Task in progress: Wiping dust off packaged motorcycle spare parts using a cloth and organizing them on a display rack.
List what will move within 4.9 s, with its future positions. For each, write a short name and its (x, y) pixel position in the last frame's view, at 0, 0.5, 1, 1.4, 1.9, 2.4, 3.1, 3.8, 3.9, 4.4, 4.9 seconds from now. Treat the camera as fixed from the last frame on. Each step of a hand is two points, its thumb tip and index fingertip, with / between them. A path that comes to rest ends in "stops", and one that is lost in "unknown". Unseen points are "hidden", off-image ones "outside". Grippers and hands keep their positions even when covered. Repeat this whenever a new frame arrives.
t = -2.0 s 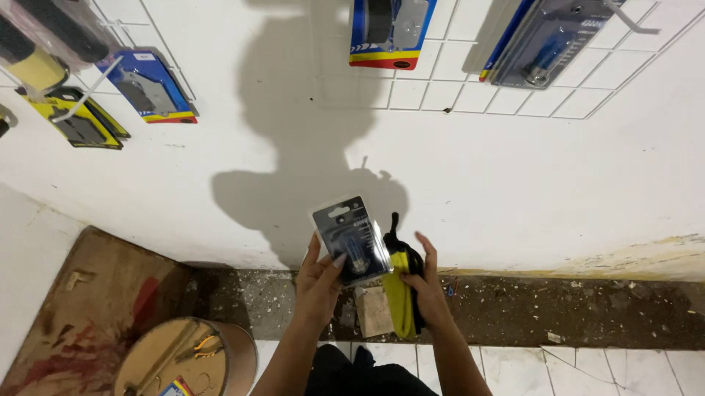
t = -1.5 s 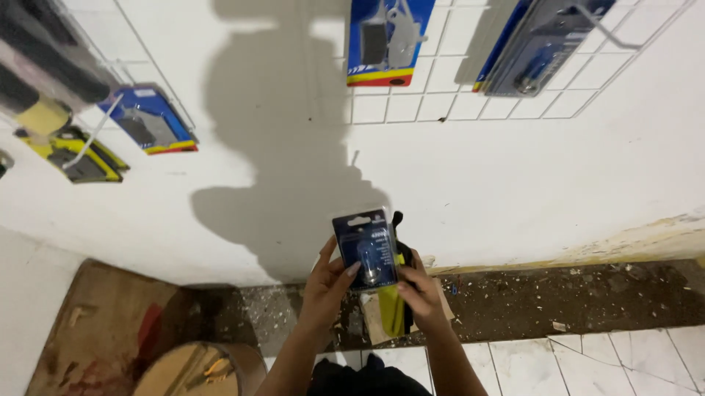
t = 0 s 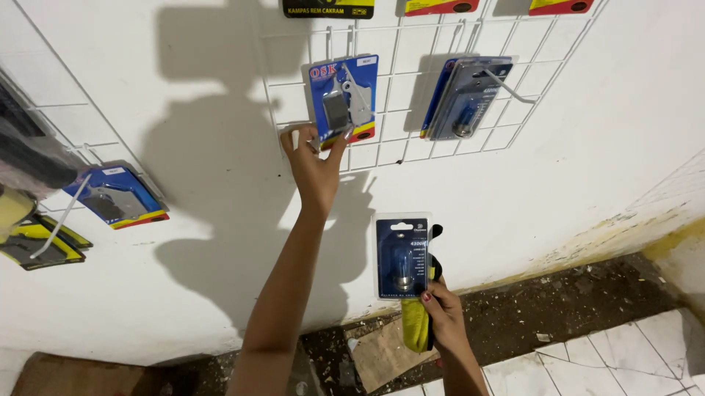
dark blue light bulb blister pack: (402, 257) (403, 258) (401, 260) (400, 258) (398, 259) (409, 216) (378, 112) (344, 113) (340, 110) (330, 108) (330, 108)
yellow and black cloth: (418, 317) (419, 318) (417, 319) (416, 318) (415, 319) (420, 280) (396, 207) (365, 183) (369, 181) (362, 180) (389, 271)
blue OSK brake pad pack: (344, 101) (350, 109) (341, 108) (347, 109) (358, 116) (276, 158) (198, 245) (220, 253) (220, 254) (253, 258) (325, 297)
left hand: (345, 138)/(321, 136) (347, 138)/(349, 128) (340, 140)/(340, 126) (344, 144)/(346, 130) (351, 156)/(350, 138) (279, 205)/(255, 193) (222, 283)/(190, 250) (235, 287)/(223, 267) (234, 288)/(224, 267) (262, 285)/(248, 264) (314, 318)/(326, 301)
right hand: (423, 297)/(413, 288) (423, 297)/(413, 287) (422, 299)/(413, 286) (422, 296)/(413, 287) (419, 297)/(409, 289) (421, 256)/(415, 260) (412, 173)/(396, 166) (371, 155)/(361, 153) (377, 149)/(364, 155) (365, 158)/(354, 162) (390, 268)/(381, 264)

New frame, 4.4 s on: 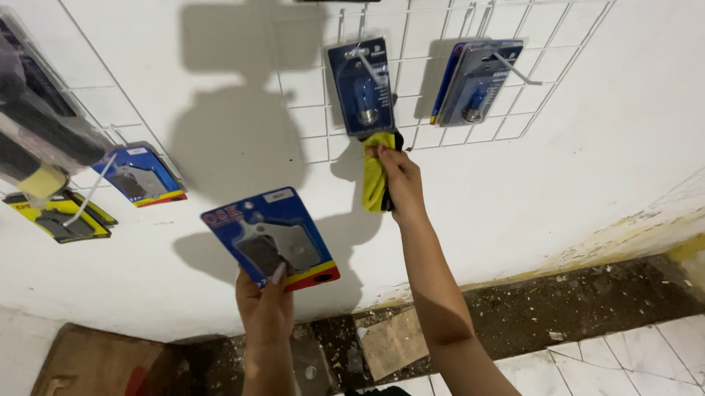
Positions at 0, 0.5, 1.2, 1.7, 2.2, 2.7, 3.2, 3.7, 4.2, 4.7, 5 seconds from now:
yellow and black cloth: (379, 173) (401, 264) (432, 314) (404, 323) (402, 332) (379, 329) (393, 295) (394, 289) (383, 319) (381, 318) (391, 312)
blue OSK brake pad pack: (272, 242) (338, 285) (361, 304) (376, 320) (380, 362) (354, 334) (375, 326) (363, 314) (358, 294) (359, 293) (364, 314)
left hand: (279, 270)/(266, 250) (327, 305)/(338, 290) (351, 322)/(357, 307) (381, 357)/(384, 335) (378, 394)/(380, 362) (367, 365)/(363, 338) (381, 354)/(368, 327) (346, 335)/(371, 326) (356, 332)/(357, 331) (363, 344)/(382, 346) (361, 350)/(361, 332)
right hand: (383, 151)/(371, 154) (403, 261)/(394, 257) (434, 309)/(425, 297) (406, 332)/(402, 303) (404, 335)/(401, 311) (379, 369)/(386, 326) (391, 336)/(397, 297) (389, 325)/(394, 292) (393, 365)/(386, 329) (381, 347)/(377, 322) (383, 328)/(394, 306)

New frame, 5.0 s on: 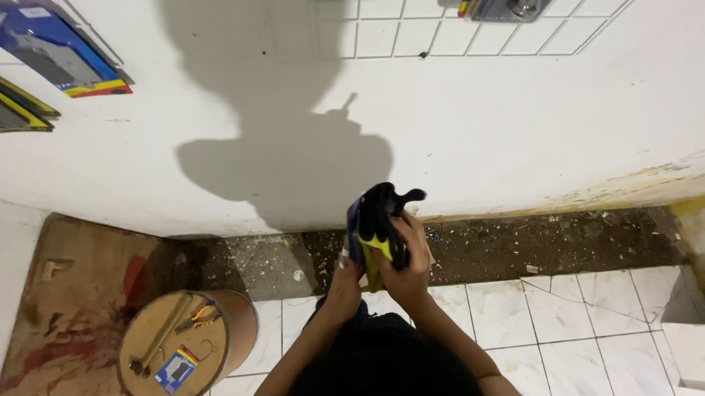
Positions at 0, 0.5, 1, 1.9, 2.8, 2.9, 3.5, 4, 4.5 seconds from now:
yellow and black cloth: (381, 229) (372, 233) (351, 246) (364, 236) (360, 243) (373, 230) (396, 214) (377, 208) (383, 219)
blue OSK brake pad pack: (354, 229) (344, 223) (346, 212) (343, 238) (342, 238) (348, 246) (339, 239) (344, 238) (321, 218)
left hand: (347, 261)/(349, 245) (346, 257)/(343, 239) (338, 257)/(342, 238) (328, 257)/(344, 231) (350, 265)/(354, 239) (353, 266)/(356, 240) (320, 261)/(336, 255) (343, 262)/(349, 249) (307, 240)/(305, 229)
right hand: (370, 243)/(385, 223) (364, 247)/(369, 233) (349, 271)/(349, 257) (361, 252)/(360, 232) (359, 256)/(359, 237) (368, 242)/(370, 224) (396, 217)/(395, 200) (372, 229)/(373, 209) (383, 229)/(381, 216)

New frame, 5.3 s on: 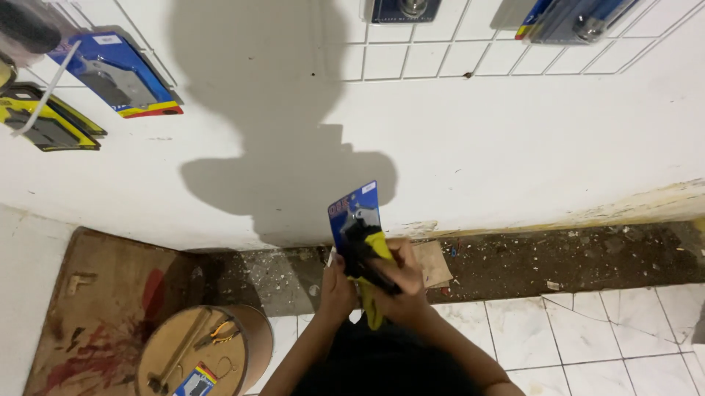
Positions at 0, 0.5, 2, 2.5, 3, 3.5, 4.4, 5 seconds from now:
yellow and black cloth: (369, 267) (379, 255) (410, 232) (386, 258) (383, 257) (381, 261) (390, 250) (418, 237)
blue OSK brake pad pack: (355, 222) (362, 221) (358, 246) (339, 237) (345, 239) (356, 245) (363, 248) (356, 241)
left hand: (340, 261)/(359, 242) (345, 264)/(368, 253) (340, 256)/(355, 262) (350, 269)/(349, 256) (352, 278)/(356, 264) (358, 272)/(364, 253) (364, 269)/(371, 253) (360, 266)/(363, 252)
right hand: (363, 270)/(370, 261) (371, 263)/(375, 252) (403, 222)/(402, 209) (383, 269)/(381, 251) (379, 265)/(376, 254) (380, 277)/(378, 256) (387, 254)/(383, 237) (414, 235)/(410, 213)

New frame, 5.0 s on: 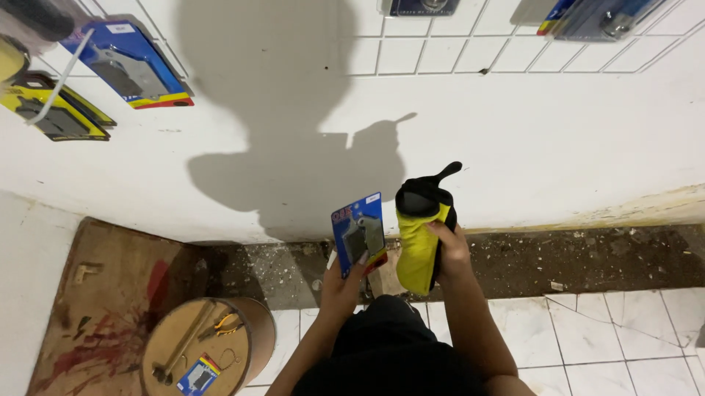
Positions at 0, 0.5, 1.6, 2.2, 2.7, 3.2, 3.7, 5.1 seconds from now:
yellow and black cloth: (423, 231) (421, 224) (399, 229) (379, 225) (365, 241) (359, 236) (371, 232) (409, 203)
blue OSK brake pad pack: (360, 234) (352, 235) (349, 232) (356, 246) (352, 255) (356, 257) (359, 259) (365, 242)
left hand: (365, 259)/(367, 245) (357, 258)/(359, 245) (356, 257)/(352, 239) (365, 289)/(366, 251) (364, 291)/(360, 247) (374, 301)/(380, 281) (372, 293)/(372, 257) (368, 291)/(368, 255)
right hand: (419, 229)/(415, 207) (428, 212)/(420, 203) (394, 243)/(395, 224) (381, 235)/(381, 211) (372, 251)/(370, 229) (359, 249)/(361, 231) (373, 240)/(370, 225) (406, 206)/(407, 206)

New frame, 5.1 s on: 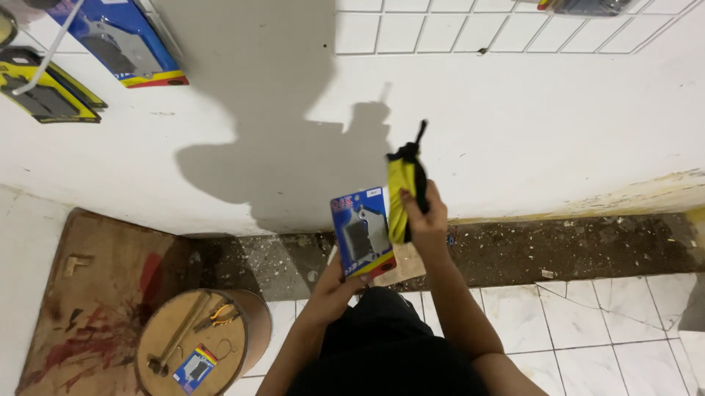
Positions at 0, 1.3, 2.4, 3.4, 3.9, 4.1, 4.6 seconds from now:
yellow and black cloth: (407, 194) (382, 219) (370, 226) (362, 232) (363, 224) (349, 250) (344, 256)
blue OSK brake pad pack: (362, 233) (351, 237) (346, 231) (340, 208) (343, 232) (333, 204) (322, 209)
left hand: (365, 282)/(365, 245) (349, 260)/(357, 241) (351, 256)/(360, 242) (343, 249)/(361, 247) (343, 251)/(366, 247) (327, 252)/(350, 254) (327, 253)/(348, 260)
right hand: (404, 197)/(405, 196) (382, 223)/(382, 204) (372, 233)/(373, 213) (361, 241)/(359, 225) (363, 234)/(359, 224) (349, 255)/(350, 241) (344, 267)/(342, 243)

